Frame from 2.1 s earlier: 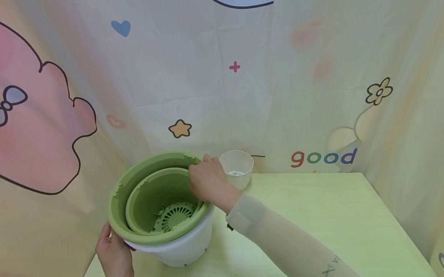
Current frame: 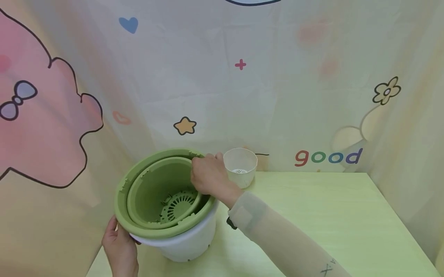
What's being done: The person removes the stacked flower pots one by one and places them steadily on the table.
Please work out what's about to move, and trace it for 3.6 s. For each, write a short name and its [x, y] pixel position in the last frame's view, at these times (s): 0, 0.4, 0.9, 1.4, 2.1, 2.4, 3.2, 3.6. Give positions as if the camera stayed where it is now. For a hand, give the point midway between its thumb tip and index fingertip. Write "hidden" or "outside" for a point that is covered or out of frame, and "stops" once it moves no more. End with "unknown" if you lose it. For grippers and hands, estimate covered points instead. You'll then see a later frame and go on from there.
medium green flower pot: [166, 195] [165, 194] [166, 188] [165, 186] [159, 176] [158, 172] [163, 153] [171, 147]
right hand: [200, 171] [200, 169] [201, 164] [199, 159] [196, 141] [197, 136] [205, 117] [214, 111]

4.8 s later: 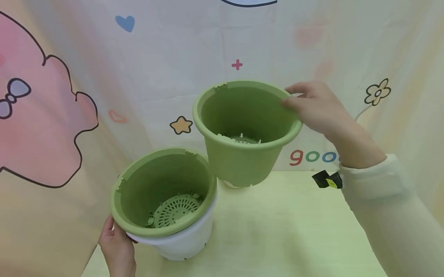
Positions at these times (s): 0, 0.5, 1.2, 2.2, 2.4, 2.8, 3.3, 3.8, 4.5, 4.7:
medium green flower pot: [246, 132] [269, 138] [289, 151] [282, 162] [279, 164] [277, 167] stops
right hand: [277, 101] [296, 111] [314, 134] [306, 153] [300, 157] [299, 161] [298, 162] [298, 161] [281, 157] [261, 159]

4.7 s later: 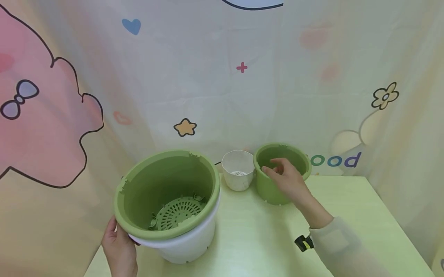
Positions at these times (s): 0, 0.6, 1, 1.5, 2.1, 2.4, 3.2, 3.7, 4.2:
left hand: [132, 204] [133, 205] [133, 205] [135, 204] [132, 202] [133, 202] [135, 200] [135, 198] [137, 195]
right hand: [265, 163] [221, 172] [211, 175] [212, 178] [211, 176] [211, 176] [212, 176] [211, 178] [209, 170]

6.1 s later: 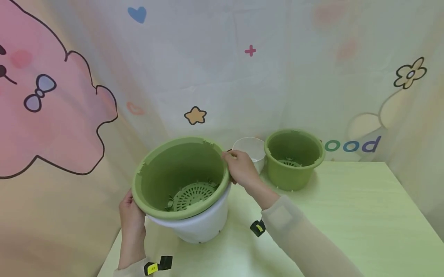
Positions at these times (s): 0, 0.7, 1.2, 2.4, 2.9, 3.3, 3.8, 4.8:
large green flower pot: [182, 182] [182, 182] [181, 178] [178, 174] [173, 169] [170, 165] [168, 158] [181, 124]
right hand: [225, 154] [221, 156] [222, 158] [220, 151] [218, 143] [218, 138] [219, 128] [243, 97]

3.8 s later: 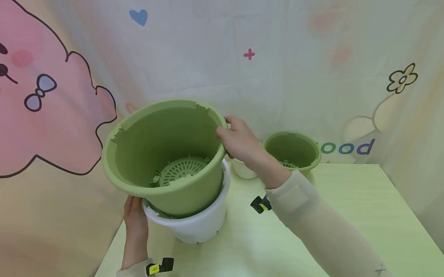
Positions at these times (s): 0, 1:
large green flower pot: [168, 158] [182, 124]
right hand: [218, 129] [242, 99]

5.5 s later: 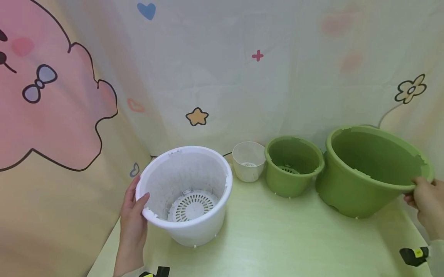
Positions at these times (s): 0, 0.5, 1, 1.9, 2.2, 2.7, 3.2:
large white flower pot: [186, 195] [186, 196] [189, 194] [196, 166] [199, 162] stops
left hand: [150, 180] [151, 185] [152, 181] [163, 152] [169, 146] stops

